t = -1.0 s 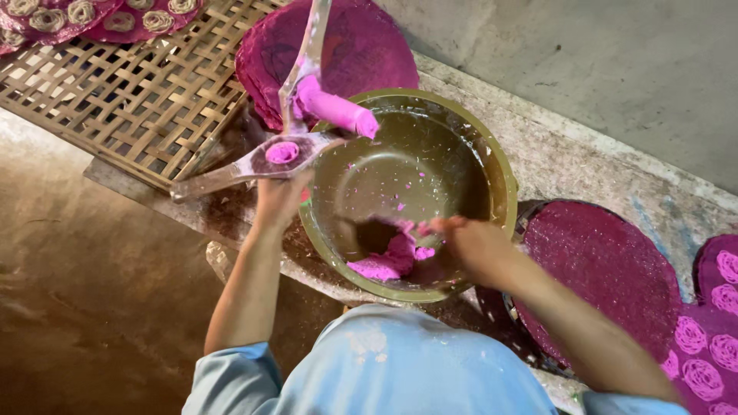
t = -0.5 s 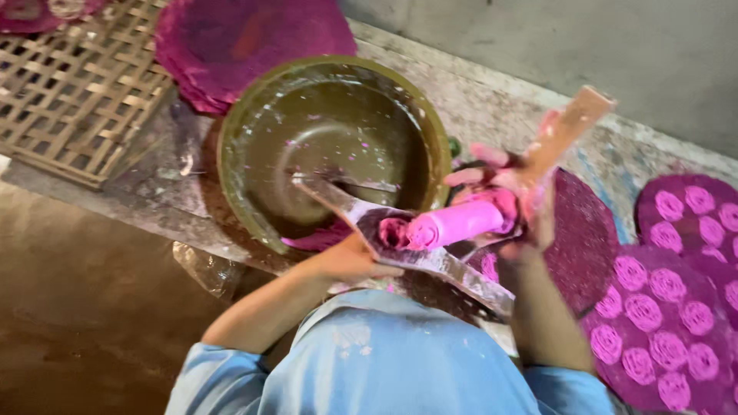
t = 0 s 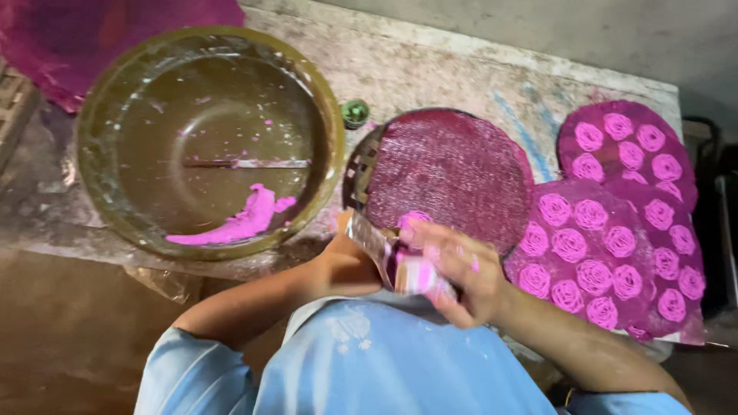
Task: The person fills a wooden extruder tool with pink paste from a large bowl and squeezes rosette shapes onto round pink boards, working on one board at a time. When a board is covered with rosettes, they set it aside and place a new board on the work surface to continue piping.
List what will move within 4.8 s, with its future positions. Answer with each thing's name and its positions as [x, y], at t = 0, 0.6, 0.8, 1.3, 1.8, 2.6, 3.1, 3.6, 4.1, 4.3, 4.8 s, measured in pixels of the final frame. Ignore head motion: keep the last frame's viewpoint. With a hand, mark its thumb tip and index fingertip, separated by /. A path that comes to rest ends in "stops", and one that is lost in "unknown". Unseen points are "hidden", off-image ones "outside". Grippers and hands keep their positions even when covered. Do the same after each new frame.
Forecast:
wooden extruder press: [398, 259] [557, 215] [572, 214] [514, 212] [490, 218] [457, 196] [459, 184] [458, 178] [457, 182] [444, 155] [435, 148]
round dark pink mesh board on tray: [444, 184] [438, 193] [443, 193] [445, 198] [456, 196] stops
left hand: [408, 282]/[424, 259] [398, 148]/[371, 124] [388, 177]/[379, 165] [390, 166]/[369, 148] [398, 149]/[408, 129] [380, 126]/[396, 125] [383, 111]/[400, 113] [403, 170]/[412, 170] [367, 111]/[414, 100] [360, 83]/[389, 88] [351, 76]/[378, 85]
right hand: [432, 287]/[431, 242] [562, 292]/[525, 240] [563, 291]/[525, 240] [541, 284]/[498, 241] [533, 268]/[481, 254] [502, 220]/[487, 259] [500, 216]/[495, 249] [498, 211]/[482, 221] [507, 199]/[482, 227] [483, 176]/[474, 208] [474, 165]/[472, 197]

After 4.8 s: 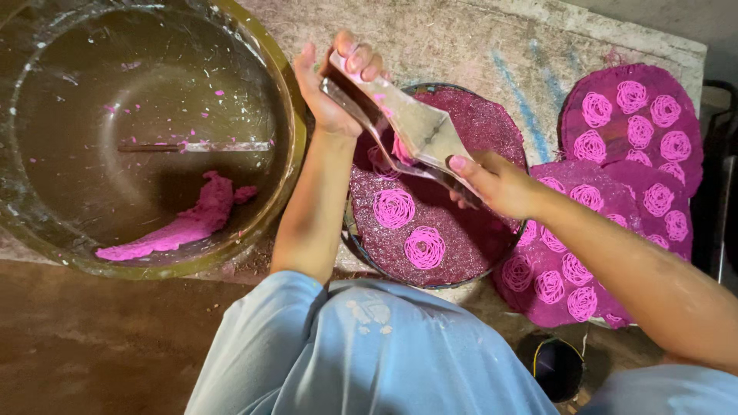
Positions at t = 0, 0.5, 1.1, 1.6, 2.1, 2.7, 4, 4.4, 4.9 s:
wooden extruder press: [415, 136] [431, 122] [450, 135] [451, 102] [459, 94] [481, 74] [514, 98] [515, 86] [491, 68]
left hand: [308, 43]/[344, 56] [361, 57]/[394, 64] [349, 74]/[386, 63] outside/[388, 19] outside/[397, 10] [418, 44]/[425, 54] outside/[474, 11] [494, 35]/[507, 82] [460, 126]/[472, 75]
right hand: [460, 157]/[458, 188] [473, 147]/[462, 161] [499, 160]/[473, 186] [490, 124]/[486, 155] [496, 115]/[496, 143] [511, 101]/[500, 123] [545, 116]/[545, 140] [550, 113]/[545, 141] [518, 139]/[527, 118]

